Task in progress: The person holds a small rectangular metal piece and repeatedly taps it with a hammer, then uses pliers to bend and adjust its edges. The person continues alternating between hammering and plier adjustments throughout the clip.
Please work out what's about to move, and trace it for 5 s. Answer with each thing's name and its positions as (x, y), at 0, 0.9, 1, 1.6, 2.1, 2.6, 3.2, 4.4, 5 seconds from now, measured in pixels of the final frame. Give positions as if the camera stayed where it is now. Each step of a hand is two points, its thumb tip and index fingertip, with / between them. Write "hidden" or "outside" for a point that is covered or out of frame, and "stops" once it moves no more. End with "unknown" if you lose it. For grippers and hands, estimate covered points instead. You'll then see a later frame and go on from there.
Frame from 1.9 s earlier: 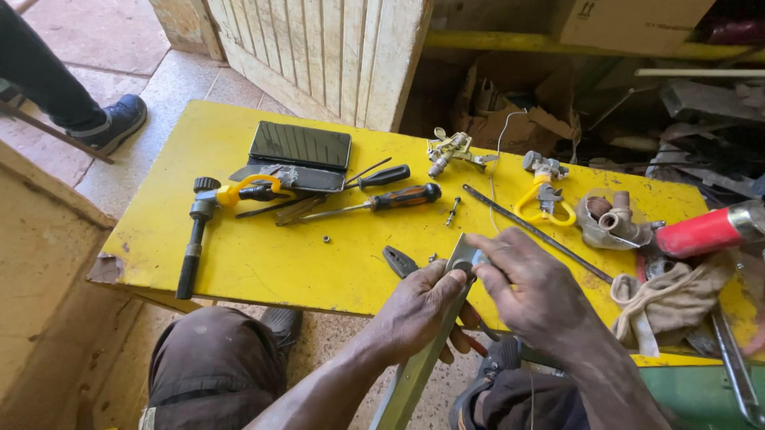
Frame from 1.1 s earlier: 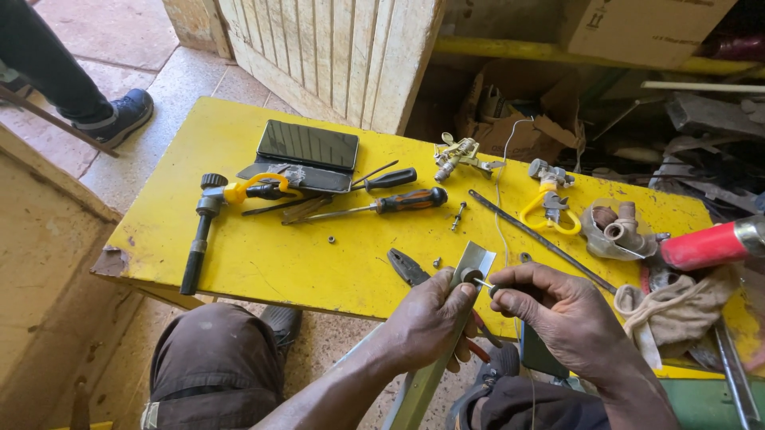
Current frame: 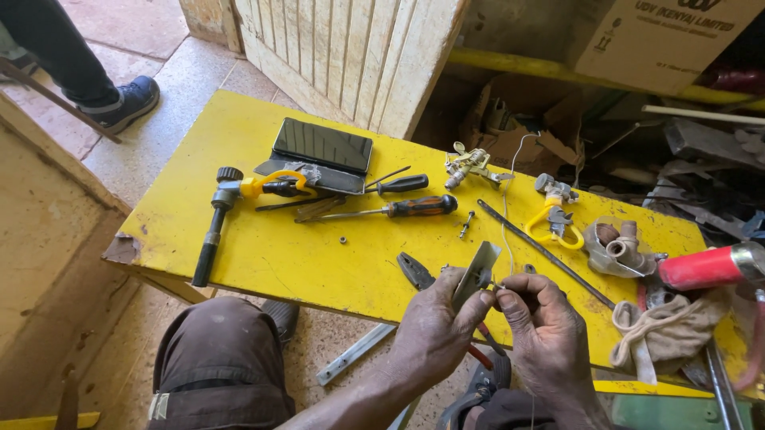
long metal angle bar: (454, 318) (465, 291) (462, 290) (459, 286) (462, 288) (462, 290) (461, 288) (472, 295) (465, 291)
small dark round roller: (484, 277) (473, 278) (470, 278) (467, 276) (469, 277) (469, 279) (467, 280) (480, 286) (472, 282)
left hand: (490, 291)/(485, 291) (468, 293)/(470, 291) (466, 287)/(467, 293) (460, 288)/(463, 290) (463, 290)/(465, 296) (466, 289)/(466, 293) (464, 288)/(469, 297) (476, 294)/(479, 303) (470, 288)/(473, 306)
right hand: (501, 298)/(503, 286) (508, 276)/(484, 310) (505, 284)/(478, 306) (485, 295)/(487, 288) (486, 297)/(490, 288) (481, 299)/(482, 290) (484, 284)/(489, 310) (504, 274)/(496, 322) (484, 298)/(491, 291)

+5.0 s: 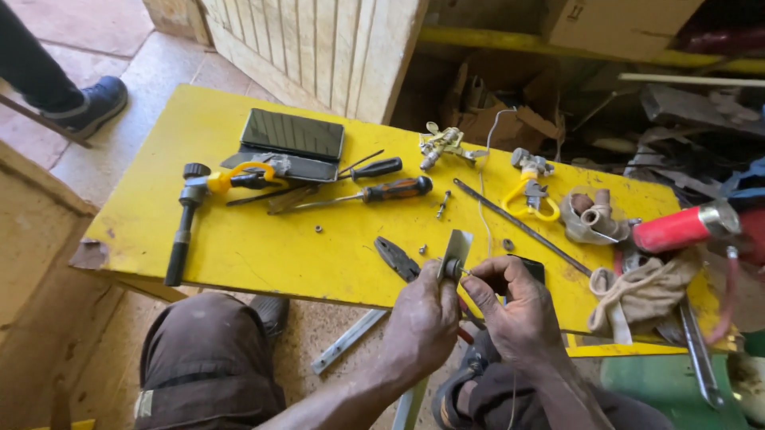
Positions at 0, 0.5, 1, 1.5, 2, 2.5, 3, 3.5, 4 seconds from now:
long metal angle bar: (447, 278) (459, 275) (454, 277) (457, 277) (454, 279) (459, 288) (463, 291) (466, 282) (452, 325)
small dark round roller: (453, 269) (463, 273) (459, 274) (465, 273) (461, 273) (469, 284) (473, 288) (473, 285) (470, 276)
thin silver bolt: (465, 272) (449, 261) (445, 258) (440, 261) (436, 264) (450, 279) (452, 283) (455, 274) (448, 270)
left hand: (452, 274)/(456, 293) (462, 278)/(464, 293) (459, 279)/(462, 291) (459, 281)/(457, 287) (455, 287)/(453, 298) (471, 291)/(459, 305) (469, 301)/(455, 314) (461, 281)/(469, 316) (453, 271)/(486, 318)
right hand: (467, 283)/(475, 276) (472, 274)/(473, 283) (467, 286)/(469, 279) (467, 277)/(466, 273) (468, 278)/(465, 280) (489, 278)/(468, 272) (490, 255)/(480, 249) (481, 297)/(489, 296) (472, 290)/(477, 281)

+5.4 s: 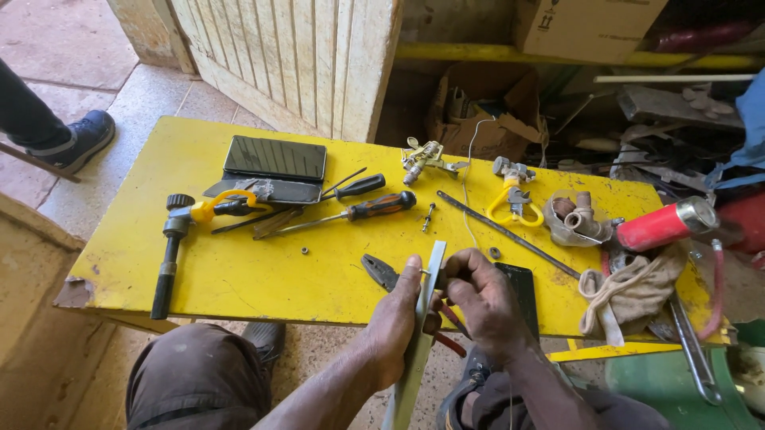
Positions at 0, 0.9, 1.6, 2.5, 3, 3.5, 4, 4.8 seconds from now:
long metal angle bar: (417, 340) (404, 328) (394, 323) (398, 318) (401, 318) (384, 323) stops
small dark round roller: (441, 279) hidden hidden (441, 248) hidden hidden hidden (436, 256)
thin silver bolt: (426, 272) (429, 254) hidden hidden hidden hidden hidden hidden
left hand: (411, 257)/(442, 311) (457, 255)/(452, 288) (443, 244)/(441, 247) (445, 262)/(439, 265) (449, 241)/(437, 259) (438, 235)/(435, 264) (437, 230)/(437, 259) (438, 228)/(437, 257)
right hand: (451, 282)/(442, 277) (450, 259)/(435, 246) (451, 261)/(448, 244) (453, 252)/(446, 248) (449, 260)/(443, 250) (432, 268)/(436, 255) (438, 250)/(436, 247) (439, 258)/(441, 253)

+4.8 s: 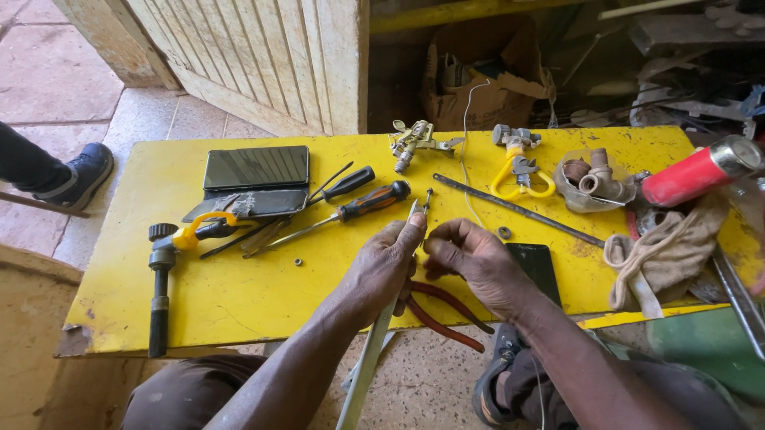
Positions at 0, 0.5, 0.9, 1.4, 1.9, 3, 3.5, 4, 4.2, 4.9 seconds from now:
long metal angle bar: (379, 325) (381, 322) (381, 322) (386, 319) (382, 319) (386, 308) (382, 318) (431, 260) (434, 260) (428, 251)
small dark round roller: (424, 242) (426, 242) (429, 239) (424, 239) (443, 239) (456, 245) (439, 251) hidden hidden hidden
thin silver bolt: hidden hidden hidden (432, 243) (453, 245) (465, 254) (449, 253) hidden hidden hidden
left hand: (420, 213)/(428, 242) (423, 213)/(429, 247) (426, 212)/(435, 245) (416, 208)/(438, 246) (416, 205)/(428, 240) (426, 224)/(411, 243) (429, 259)/(426, 245) (442, 289)/(423, 259) (438, 287)/(422, 259) (447, 269)/(428, 254)
right hand: (429, 243)/(432, 236) (432, 243)/(429, 248) (430, 250)/(430, 240) (441, 235)/(431, 246) (449, 257)/(453, 248) (502, 244)/(490, 233) (450, 259)/(449, 257) (447, 263)/(457, 268) (446, 264)/(460, 274) (446, 257)/(454, 262)

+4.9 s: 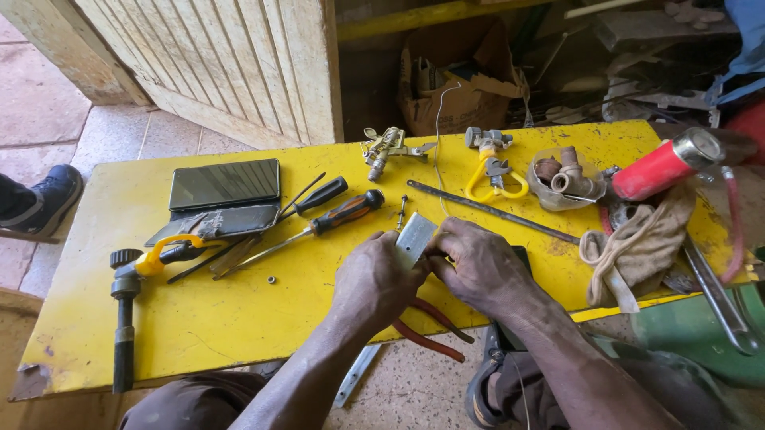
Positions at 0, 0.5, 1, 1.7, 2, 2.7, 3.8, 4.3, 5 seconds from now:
long metal angle bar: (406, 253) (368, 323) (372, 315) (378, 322) (376, 318) (380, 314) (381, 323) (381, 326) (399, 322)
small dark round roller: hidden hidden (432, 256) (437, 270) (437, 271) (419, 261) (427, 255) (438, 270) (453, 259)
thin silver bolt: hidden (428, 247) (443, 253) hidden hidden hidden (432, 266) (442, 271) hidden
left hand: (425, 269)/(407, 256) (414, 260)/(407, 257) (445, 268)/(443, 253) (441, 284)/(443, 267) (426, 279)/(434, 246) (394, 236)/(392, 244) (415, 253)/(425, 272) (427, 268)/(432, 284) (436, 244)/(433, 298)
right hand: (424, 258)/(432, 262) (436, 248)/(445, 256) (461, 255)/(444, 246) (448, 273)/(437, 255) (440, 269)/(428, 257) (426, 275)/(418, 274) (447, 264)/(434, 258) (455, 269)/(440, 255) (456, 272)/(448, 249)

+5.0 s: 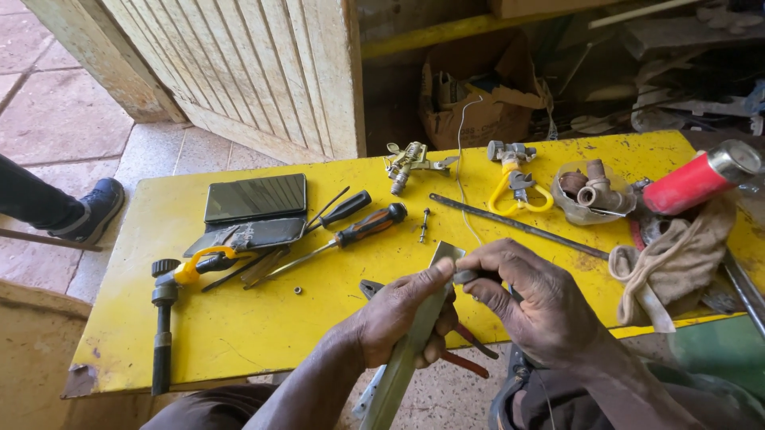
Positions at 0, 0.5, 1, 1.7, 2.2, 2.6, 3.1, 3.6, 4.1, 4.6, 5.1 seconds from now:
long metal angle bar: (412, 337) (418, 343) (417, 344) (421, 309) (435, 295) (435, 301) (437, 303) (435, 304) (435, 301) stops
small dark round roller: (465, 276) hidden hidden (447, 288) (447, 301) (447, 309) (440, 311) stops
left hand: (449, 260)/(446, 314) (443, 252)/(451, 337) (430, 276)/(446, 311) (445, 302)/(454, 308) (438, 307)/(458, 314) (437, 308)/(453, 314) (443, 320)/(427, 323) (437, 310)/(428, 305) (434, 313)/(430, 310) (432, 312)/(432, 305) (431, 318)/(428, 305)
right hand: (469, 288)/(461, 266) (458, 296)/(450, 277) (440, 305)/(437, 279) (453, 298)/(450, 279) (452, 311)/(448, 292) (457, 316)/(448, 301) (452, 319)/(443, 306) (451, 313)/(451, 306) (448, 317)/(441, 300) (450, 314)/(450, 304) (455, 318)/(448, 307)

